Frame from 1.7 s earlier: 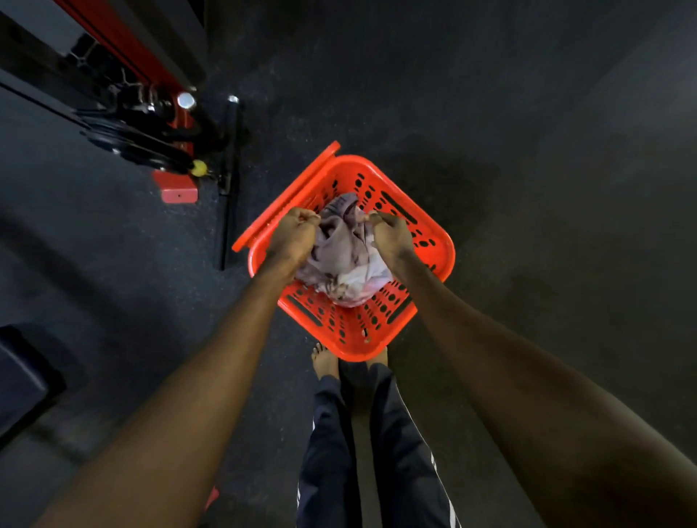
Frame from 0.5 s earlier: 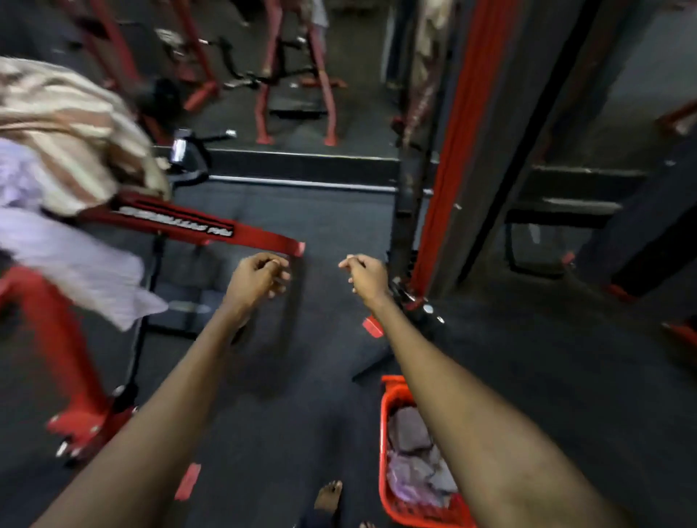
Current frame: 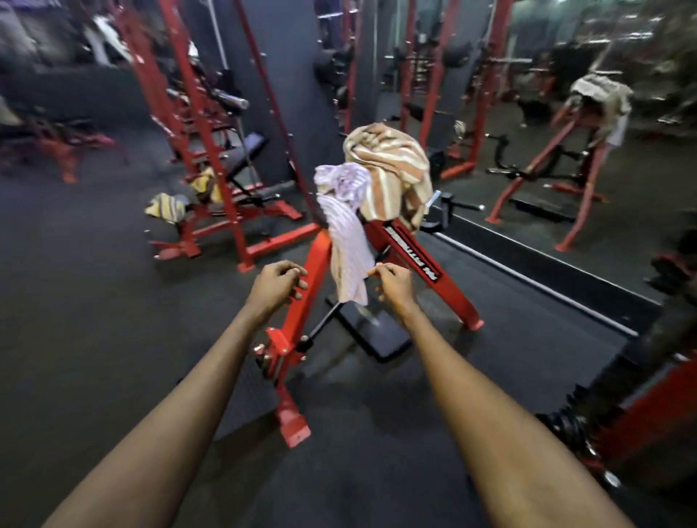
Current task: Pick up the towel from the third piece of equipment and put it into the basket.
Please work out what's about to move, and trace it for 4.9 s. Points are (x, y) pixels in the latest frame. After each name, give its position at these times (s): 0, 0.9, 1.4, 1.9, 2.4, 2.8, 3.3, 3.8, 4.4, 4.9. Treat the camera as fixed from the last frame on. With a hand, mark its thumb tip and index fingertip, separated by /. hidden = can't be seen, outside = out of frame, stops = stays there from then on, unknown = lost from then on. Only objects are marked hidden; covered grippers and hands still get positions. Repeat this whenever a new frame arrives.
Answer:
lilac and white striped towel: (344, 212) (344, 212) (344, 212) (345, 206) (342, 213) (338, 225) (355, 257) (424, 259) (419, 250) (460, 289)
brown and cream striped towel: (389, 172) (389, 172) (389, 172) (389, 172) (389, 172) (389, 172) (389, 172) (385, 171) (392, 173) (415, 191)
left hand: (291, 276)/(305, 279) (262, 245)/(269, 246) (276, 199)/(282, 198) (292, 179)/(296, 178) (298, 174)/(302, 173) (315, 168)/(320, 167) (352, 160)/(355, 162) (399, 167)/(388, 150) (418, 168)/(415, 174) unknown
right hand: (376, 273)/(367, 280) (342, 233)/(333, 238) (339, 197)/(338, 205) (330, 200)/(350, 190) (335, 216)/(345, 202) (333, 208)/(337, 205) (361, 200)/(365, 205) (425, 207)/(425, 216) (442, 206)/(440, 214) (493, 245)/(486, 259)

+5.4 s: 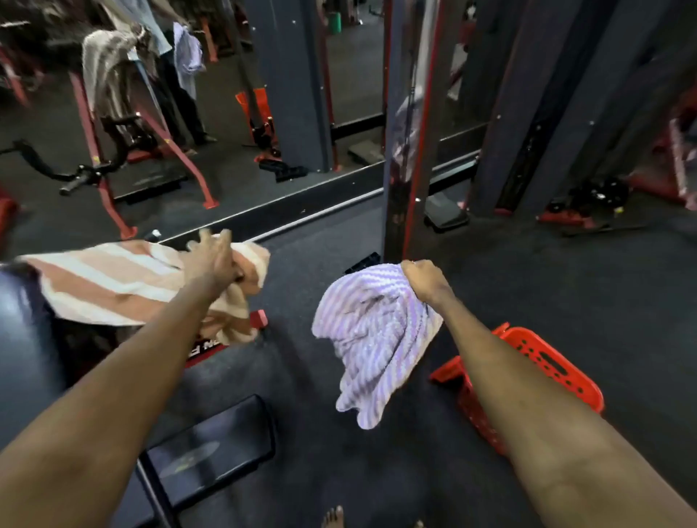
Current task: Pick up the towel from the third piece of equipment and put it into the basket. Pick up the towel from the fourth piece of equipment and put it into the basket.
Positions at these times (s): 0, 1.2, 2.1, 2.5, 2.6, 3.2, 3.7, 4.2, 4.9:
lilac and white striped towel: (376, 332) (584, 363) (561, 386) (552, 395) stops
brown and cream striped towel: (153, 285) (566, 241) hidden hidden hidden (598, 322) (526, 371) (541, 361) (541, 366)
left hand: (252, 276)/(231, 245) (582, 202)/(569, 207) unknown
right hand: (404, 266)/(401, 281) (652, 295)/(639, 313) unknown

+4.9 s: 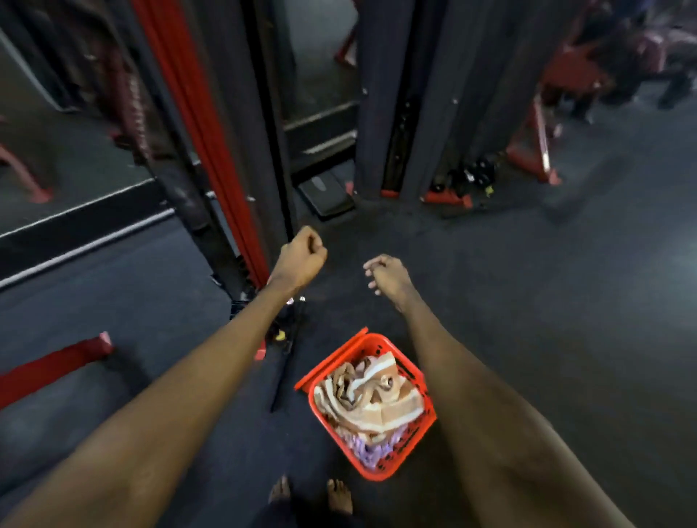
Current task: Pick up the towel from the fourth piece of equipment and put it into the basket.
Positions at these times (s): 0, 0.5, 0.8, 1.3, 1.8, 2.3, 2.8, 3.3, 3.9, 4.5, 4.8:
left hand: (309, 251)/(309, 252) outside outside unknown
right hand: (369, 271)/(359, 272) (58, 326)/(49, 334) outside unknown

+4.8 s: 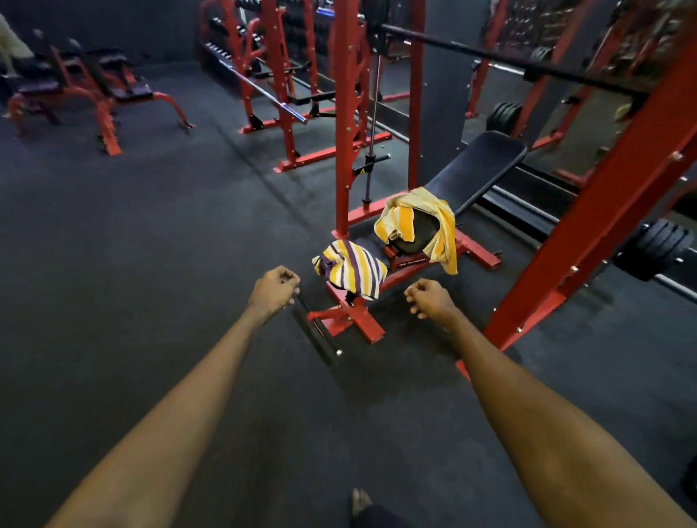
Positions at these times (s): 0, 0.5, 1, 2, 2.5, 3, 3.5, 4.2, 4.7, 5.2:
purple, yellow and white striped towel: (351, 269) (351, 269) (351, 269) (355, 256) (437, 260) (453, 285) (449, 263) (457, 241) (530, 302) (640, 462)
yellow and white striped towel: (418, 223) (418, 223) (418, 223) (418, 223) (418, 223) (423, 217) (415, 221) (427, 203) (480, 240) (599, 326)
left hand: (292, 279)/(297, 281) (315, 211)/(318, 213) (322, 198)/(325, 199) (360, 211)/(363, 210) (420, 202)/(420, 193) (432, 215)/(439, 202) (442, 210)/(433, 210) (455, 173)/(451, 181) (543, 197)/(531, 214) outside/(688, 316)
right hand: (413, 291)/(407, 296) (387, 220)/(382, 222) (368, 215)/(367, 219) (361, 239)/(370, 240) (438, 239)/(446, 243) (458, 261)/(465, 264) (457, 241)/(465, 247) (469, 214)/(480, 223) (560, 255)/(575, 275) outside

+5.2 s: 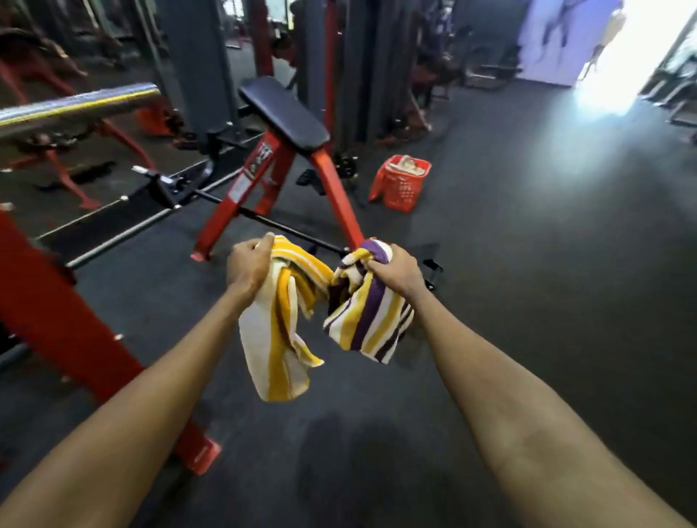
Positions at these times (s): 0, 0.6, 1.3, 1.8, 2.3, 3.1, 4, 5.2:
purple, yellow and white striped towel: (367, 305) (526, 301) (553, 238) (551, 205) (518, 164) (475, 136) (419, 137) (421, 161)
yellow and white striped towel: (281, 316) (456, 272) (519, 187) (524, 158) (511, 132) (470, 106) (431, 90) (417, 126)
left hand: (279, 233)/(283, 257) (474, 191)/(477, 202) (522, 137)/(527, 143) (525, 117)/(530, 122) (501, 96)/(503, 102) (461, 83)/(460, 88) (419, 74)/(419, 76) (408, 120)/(407, 124)
right hand: (373, 259)/(383, 257) (556, 241)/(563, 247) (575, 184)/(584, 189) (570, 153)/(575, 157) (534, 123)/(540, 121) (487, 100)/(486, 101) (429, 108)/(427, 108) (407, 120)/(403, 122)

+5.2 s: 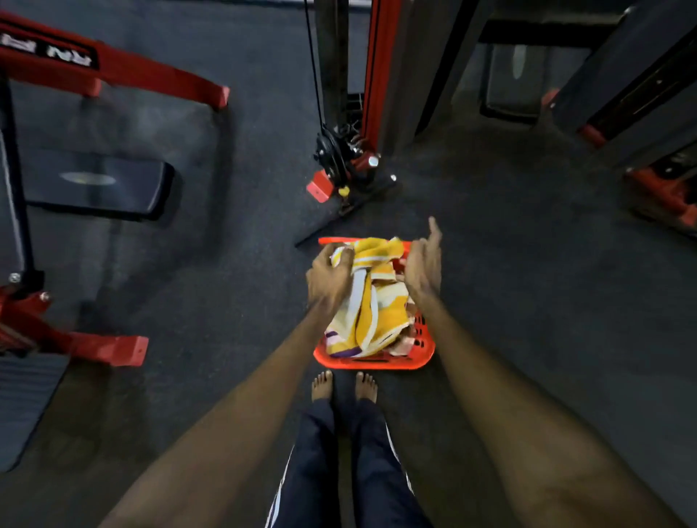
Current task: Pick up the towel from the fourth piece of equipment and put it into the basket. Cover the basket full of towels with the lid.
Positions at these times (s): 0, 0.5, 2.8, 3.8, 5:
yellow and white striped towel: (368, 296) (361, 299) (362, 337) hidden hidden
red perforated basket lid: (346, 241) (346, 241) (360, 310) (361, 319) (370, 311)
left hand: (351, 251)/(352, 252) (361, 308)/(361, 294) (346, 322)/(349, 320) (311, 234)/(314, 226) (346, 314)/(320, 291)
right hand: (407, 242)/(415, 226) (360, 294)/(363, 288) (415, 323)/(444, 319) (443, 305)/(426, 303) (415, 314)/(428, 312)

